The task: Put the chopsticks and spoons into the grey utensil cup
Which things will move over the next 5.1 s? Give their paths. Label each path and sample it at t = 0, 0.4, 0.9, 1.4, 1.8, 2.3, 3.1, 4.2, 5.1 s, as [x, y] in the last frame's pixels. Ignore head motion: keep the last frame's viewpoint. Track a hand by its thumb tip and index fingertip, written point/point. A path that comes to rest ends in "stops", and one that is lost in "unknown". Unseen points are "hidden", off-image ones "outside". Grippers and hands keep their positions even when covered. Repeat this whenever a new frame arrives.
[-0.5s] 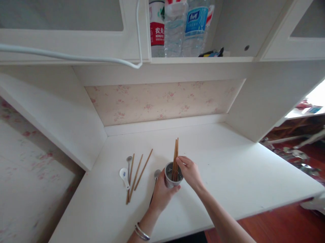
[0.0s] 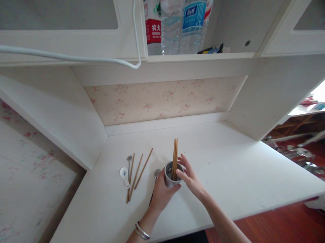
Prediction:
wooden chopstick: [144, 169] [144, 169] [146, 167] [150, 163] [158, 144] [171, 152] hidden hidden hidden
wooden chopstick: [136, 177] [136, 177] [136, 177] [136, 177] [136, 177] [136, 177] [136, 177] [135, 177] [158, 145]
right hand: [177, 170]/[180, 155] [171, 184]/[174, 166] [173, 184]/[176, 166] [173, 184]/[176, 166] [173, 184]/[176, 166] [173, 184]/[176, 166] [173, 184]/[176, 166] [135, 173]/[137, 176] [154, 148]/[154, 144]

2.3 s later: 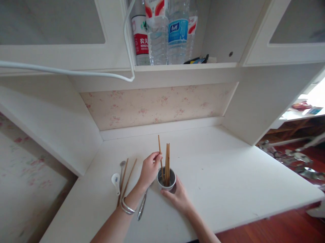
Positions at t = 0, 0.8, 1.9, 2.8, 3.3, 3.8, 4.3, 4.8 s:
grey utensil cup: [167, 180] [168, 181] [165, 182] [160, 186] [163, 182] [164, 182] [165, 181] [167, 182]
wooden chopstick: [128, 181] [128, 181] [126, 183] [149, 150] [172, 160] [168, 166] hidden hidden
left hand: [161, 155]/[163, 154] [165, 170]/[165, 163] [169, 194]/[164, 174] [168, 194]/[164, 175] [170, 193]/[164, 171] [171, 193]/[165, 171] [172, 192]/[166, 172] [145, 180]/[146, 172]
right hand: [163, 191]/[167, 172] [163, 191]/[167, 172] [125, 180]/[127, 183] [143, 154]/[144, 150] [170, 162]/[169, 162] [168, 168]/[166, 169] [169, 179]/[170, 167] [163, 191]/[168, 171]

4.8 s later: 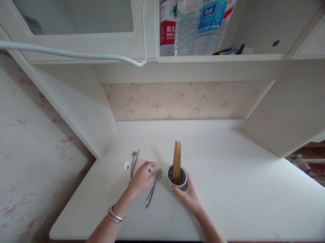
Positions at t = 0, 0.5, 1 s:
left hand: [155, 172]/[156, 165] [138, 160]/[136, 160] [140, 159]/[140, 162]

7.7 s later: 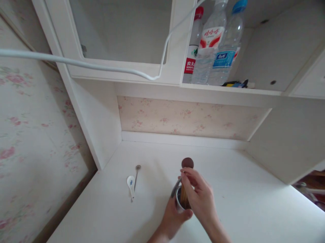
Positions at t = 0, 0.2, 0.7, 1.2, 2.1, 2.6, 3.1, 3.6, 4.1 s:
grey utensil cup: [182, 200] [188, 201] [187, 200] [188, 201] [187, 202] [188, 202] stops
large metal spoon: [181, 178] [201, 180] [195, 193] [192, 194] [193, 197] stops
small thin metal spoon: [136, 178] [136, 178] [136, 178] [136, 178] [137, 179] [148, 170] [173, 166] [184, 182] [184, 185]
left hand: [194, 212]/[188, 186] [194, 213]/[187, 186] [196, 213]/[188, 187] [187, 205]/[187, 187] [142, 171]/[138, 174] [149, 162]/[148, 167] [172, 158]/[171, 162] [185, 178]/[185, 184] [185, 188]/[181, 184]
right hand: [184, 176]/[182, 172] [202, 180]/[204, 179] [197, 194]/[195, 196] [187, 215]/[191, 194] [184, 214]/[187, 198] [184, 214]/[187, 198] unknown

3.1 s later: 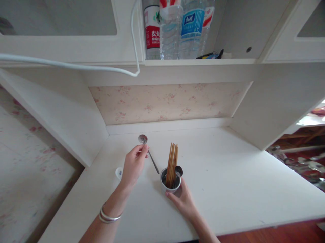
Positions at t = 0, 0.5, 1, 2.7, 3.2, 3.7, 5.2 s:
grey utensil cup: [171, 182] [171, 182] [171, 183] hidden hidden [163, 184] [205, 142]
large metal spoon: [176, 176] [176, 176] [176, 175] hidden hidden [172, 172] [211, 135]
small thin metal spoon: [149, 153] [164, 166] [165, 167] hidden hidden [160, 166] [203, 129]
white ceramic spoon: [119, 173] [119, 173] [119, 173] [114, 175] [150, 165] [163, 179] [204, 137]
left hand: [148, 146]/[149, 149] [164, 162]/[166, 167] [166, 170]/[164, 167] unknown

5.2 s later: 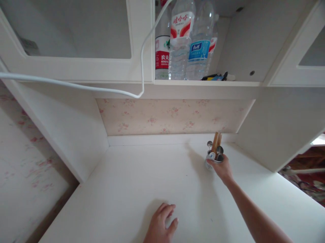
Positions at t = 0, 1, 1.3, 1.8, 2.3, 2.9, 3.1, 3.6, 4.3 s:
left hand: [178, 221]/[179, 208] [170, 214]/[173, 213] [166, 212]/[170, 207] [161, 203]/[165, 206] stops
right hand: [209, 159]/[217, 155] [214, 173]/[229, 167] [175, 193]/[177, 198] [160, 202]/[159, 209] stops

